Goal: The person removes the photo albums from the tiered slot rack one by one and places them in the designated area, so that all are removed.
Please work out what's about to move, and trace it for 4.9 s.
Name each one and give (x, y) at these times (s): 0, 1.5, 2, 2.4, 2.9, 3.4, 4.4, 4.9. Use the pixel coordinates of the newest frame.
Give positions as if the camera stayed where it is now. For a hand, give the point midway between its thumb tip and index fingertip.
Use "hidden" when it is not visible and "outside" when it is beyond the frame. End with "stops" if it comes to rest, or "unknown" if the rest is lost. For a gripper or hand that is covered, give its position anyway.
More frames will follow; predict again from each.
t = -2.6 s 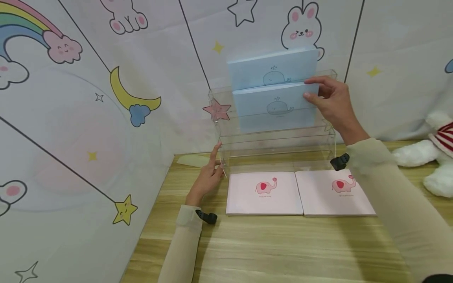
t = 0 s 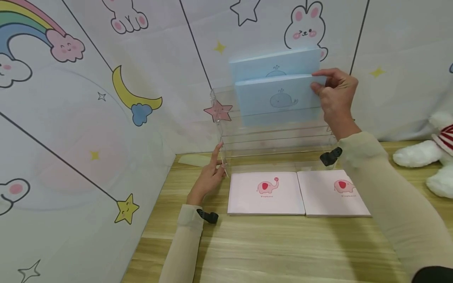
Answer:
light blue whale photo album: (281, 100) (284, 90) (286, 103) (284, 116) (284, 133) (282, 151) (277, 197) (272, 216)
right hand: (305, 79) (315, 64) (321, 74) (320, 85) (320, 101) (318, 118) (308, 164) (298, 185)

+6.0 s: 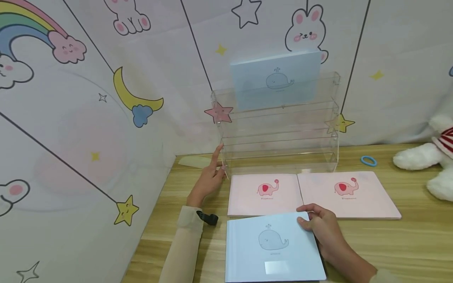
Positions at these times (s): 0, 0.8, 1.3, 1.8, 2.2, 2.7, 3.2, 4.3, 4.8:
right hand: (290, 213) (294, 217) (294, 200) (308, 170) (313, 157) (315, 144) (314, 136) (318, 94) (313, 83)

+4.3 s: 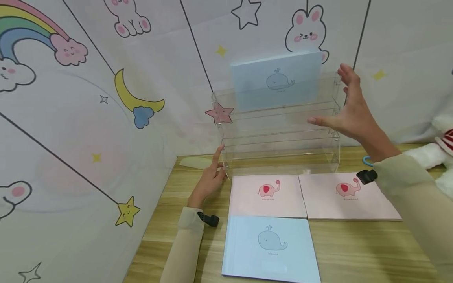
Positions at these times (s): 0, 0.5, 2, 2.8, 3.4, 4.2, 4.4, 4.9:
light blue whale photo album: (277, 81) (277, 81) (277, 81) (276, 81) (274, 81) (275, 78) (275, 74) (281, 65)
right hand: (318, 94) (313, 83) (301, 64) (291, 59) (287, 63) (289, 57) (290, 52) (297, 42)

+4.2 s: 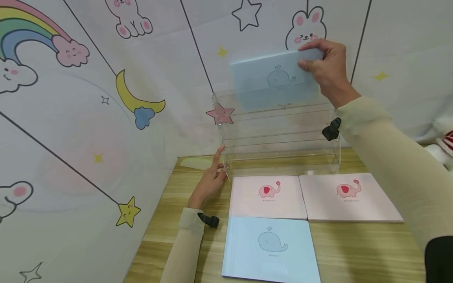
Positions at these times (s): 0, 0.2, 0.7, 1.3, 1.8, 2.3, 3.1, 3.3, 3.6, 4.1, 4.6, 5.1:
light blue whale photo album: (277, 79) (277, 76) (283, 67) (292, 57) (296, 58) (304, 72) (318, 100) (323, 108) (334, 122) (347, 149) (361, 172) (373, 203)
right hand: (292, 58) (293, 53) (300, 43) (311, 29) (319, 28) (329, 43) (348, 71) (355, 81) (366, 97) (382, 126) (394, 154) (408, 186)

